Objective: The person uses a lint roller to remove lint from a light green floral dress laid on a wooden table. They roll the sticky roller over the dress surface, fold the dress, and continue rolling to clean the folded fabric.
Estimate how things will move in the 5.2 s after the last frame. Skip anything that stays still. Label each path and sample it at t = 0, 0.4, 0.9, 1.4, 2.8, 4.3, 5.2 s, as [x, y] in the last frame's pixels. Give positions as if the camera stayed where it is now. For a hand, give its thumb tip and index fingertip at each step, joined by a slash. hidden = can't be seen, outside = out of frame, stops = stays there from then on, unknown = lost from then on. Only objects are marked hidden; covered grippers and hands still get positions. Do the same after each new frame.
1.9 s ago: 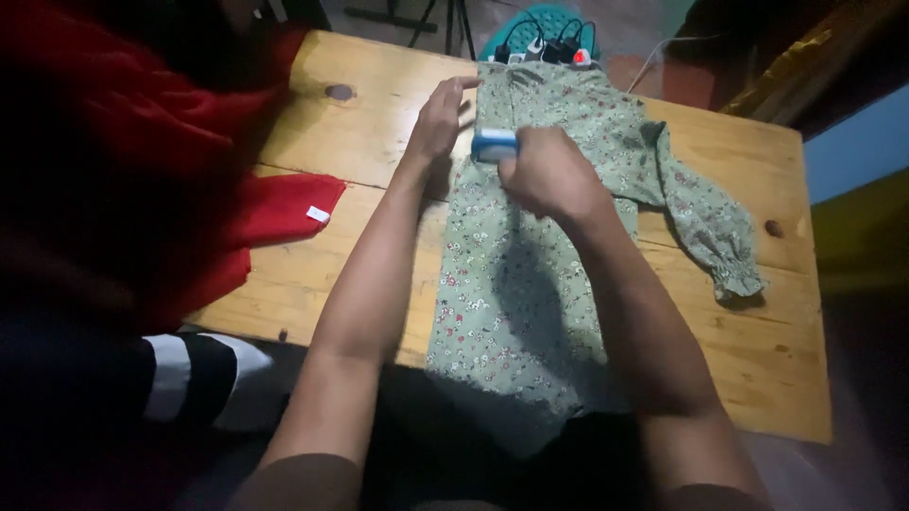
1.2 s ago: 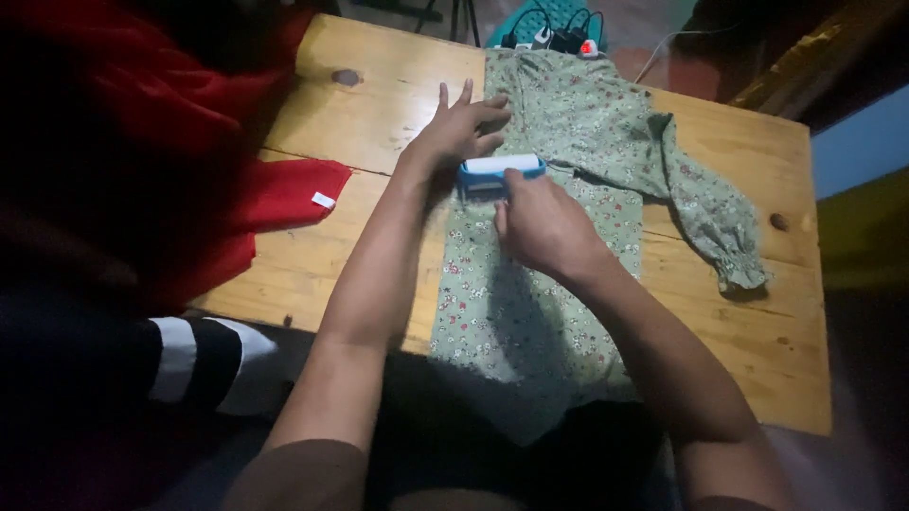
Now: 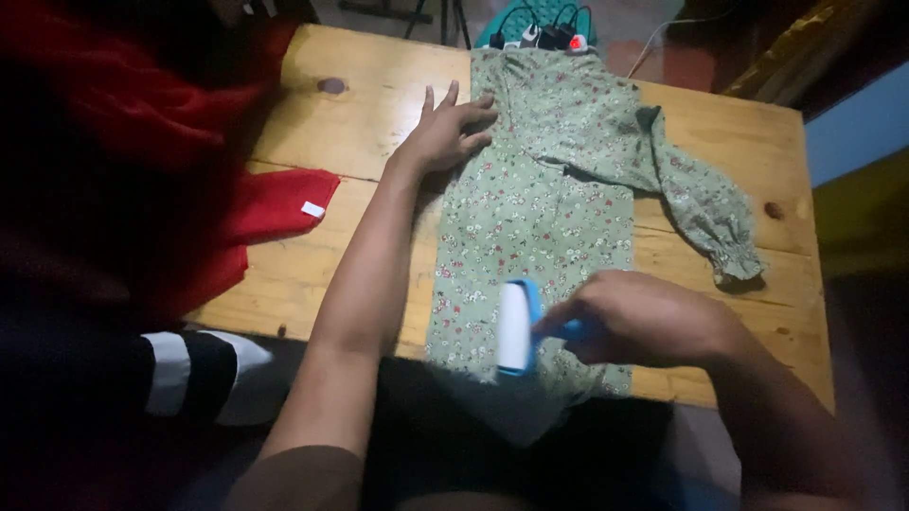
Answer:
blue and white lint roller: [528, 328] [551, 345] [554, 235] [549, 176] [597, 112] [512, 74] [480, 130]
left hand: [491, 137]/[499, 113] [491, 138]/[498, 115] [487, 135]/[498, 112] [488, 136]/[498, 114] [497, 148]/[493, 104] [475, 131]/[471, 77] [453, 78]/[472, 70]
right hand: [578, 346]/[528, 340] [587, 371]/[547, 356] [551, 268]/[560, 252] [543, 210]/[537, 218] [641, 116]/[632, 96] [510, 100]/[513, 78] [496, 135]/[505, 145]

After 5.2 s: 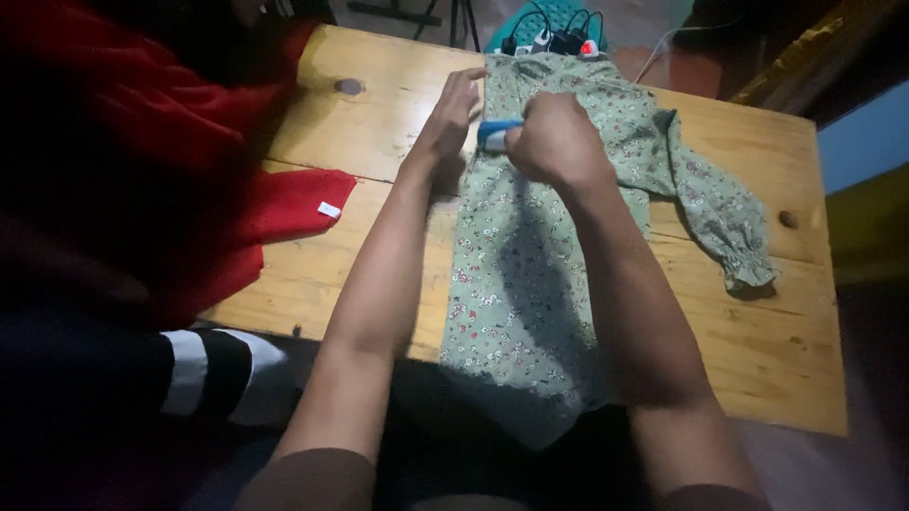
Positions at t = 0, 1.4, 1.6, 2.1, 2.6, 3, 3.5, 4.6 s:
blue and white lint roller: [500, 133] [488, 295] [485, 271] [538, 315] [554, 246] [592, 108] [593, 133] [610, 139]
left hand: [473, 81]/[491, 73] [515, 161]/[515, 115] [514, 162]/[515, 118] [513, 164]/[513, 118] [513, 162]/[513, 116] [510, 152]/[511, 112] [513, 148]/[510, 108] [514, 133]/[507, 111]
right hand: [515, 139]/[524, 149] [486, 349]/[488, 337] [485, 331]/[483, 277] [547, 371]/[537, 326] [544, 300]/[543, 311] [562, 150]/[584, 131] [608, 156]/[608, 140] [621, 156]/[621, 150]

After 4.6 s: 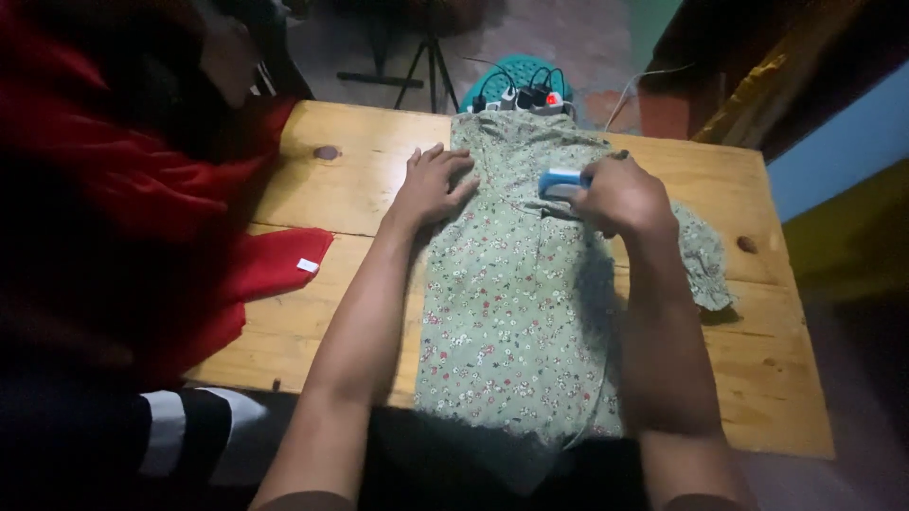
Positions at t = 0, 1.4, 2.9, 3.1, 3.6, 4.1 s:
blue and white lint roller: [565, 183] [520, 167] [485, 137] [496, 168] [513, 179] [573, 167]
left hand: [481, 182]/[475, 163] [478, 189]/[466, 152] [438, 158]/[438, 121] [440, 157]/[439, 123] [473, 171]/[467, 140] [476, 188]/[470, 154]
right hand: [575, 198]/[579, 192] [520, 193]/[522, 175] [492, 177]/[494, 145] [499, 198]/[501, 174] [520, 203]/[527, 189] [578, 191]/[583, 180]

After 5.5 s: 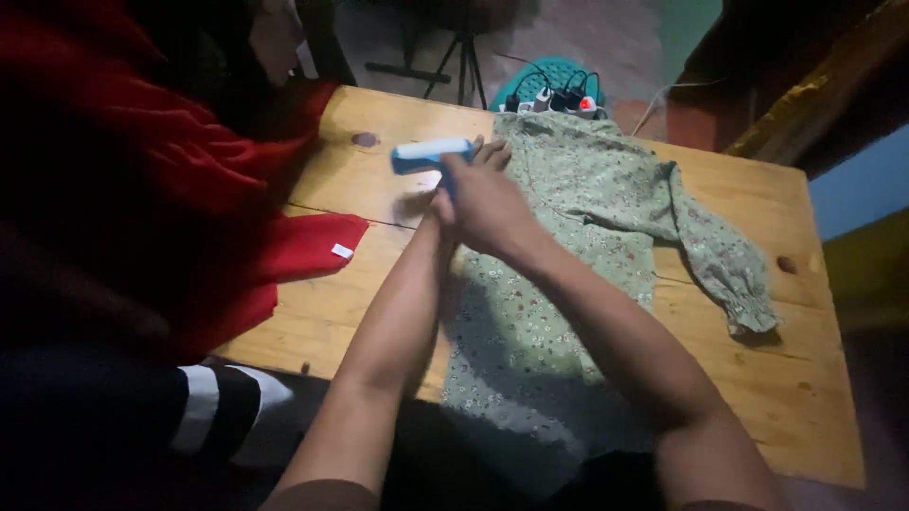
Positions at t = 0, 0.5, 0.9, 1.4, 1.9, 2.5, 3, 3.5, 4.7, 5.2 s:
blue and white lint roller: [438, 160] [366, 143] [358, 152] stops
left hand: [469, 178]/[490, 147] [513, 187]/[509, 151] [504, 180]/[509, 148] [536, 192]/[538, 166] [527, 161]/[529, 164] [513, 159]/[510, 126] [520, 165]/[533, 131] [513, 176]/[522, 144] [503, 181]/[503, 149] [506, 175]/[509, 146]
right hand: [438, 196]/[442, 173] [350, 193]/[355, 157] [528, 182]/[547, 165] [694, 231]/[706, 233] [502, 384]/[516, 381] [560, 214]/[577, 208] [540, 225]/[545, 201] [500, 385]/[508, 389] [590, 183]/[619, 162] [355, 179]/[381, 179]

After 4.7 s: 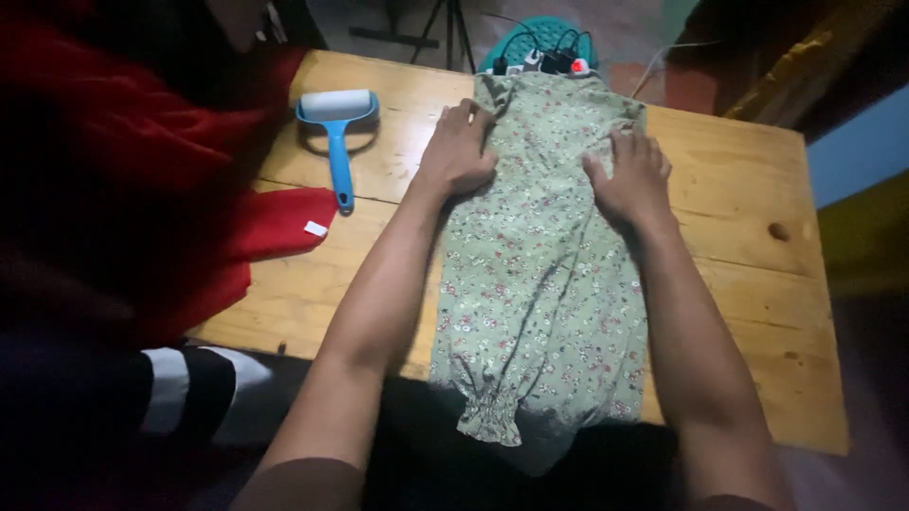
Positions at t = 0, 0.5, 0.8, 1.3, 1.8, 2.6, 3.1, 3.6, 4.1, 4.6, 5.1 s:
blue and white lint roller: [337, 128] [337, 128] [317, 127] [506, 291] [501, 319] [511, 265] [527, 214] [529, 198] [537, 157] [532, 119] [535, 120]
left hand: [493, 155]/[493, 121] [496, 149]/[499, 118] [502, 154]/[506, 124] [509, 162]/[505, 127] [510, 164]/[505, 129] [501, 154]/[501, 123] [494, 145]/[497, 116] [492, 144]/[498, 113] [486, 142]/[495, 102] [480, 148]/[488, 96] [479, 150]/[487, 97]
right hand: [584, 156]/[615, 133] [335, 157]/[363, 157] [323, 162]/[347, 159] [539, 291]/[535, 289] [546, 332]/[552, 342] [546, 281]/[528, 255] [559, 232]/[550, 211] [557, 216]/[552, 195] [554, 175]/[553, 154] [549, 153]/[546, 124] [547, 156]/[547, 127]

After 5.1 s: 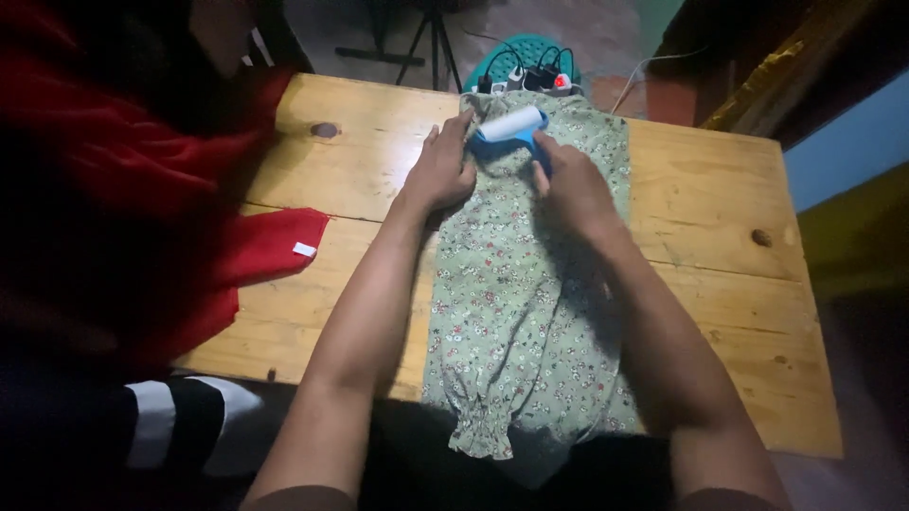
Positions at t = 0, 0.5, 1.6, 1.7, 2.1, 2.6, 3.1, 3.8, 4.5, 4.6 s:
blue and white lint roller: [520, 135] [525, 139] [516, 198] [539, 218] [487, 244] [470, 313] [554, 329] [566, 255] [598, 179] [598, 192]
left hand: [466, 165]/[473, 113] [470, 164]/[473, 114] [480, 166]/[490, 152] [480, 167]/[489, 150] stops
right hand: [533, 170]/[532, 141] [536, 170]/[534, 143] [553, 216]/[533, 195] [573, 231]/[551, 212] [529, 258]/[501, 241] [517, 324]/[473, 300] [576, 341]/[564, 325] [597, 273]/[587, 257] [601, 197]/[604, 191] [610, 206]/[610, 199]

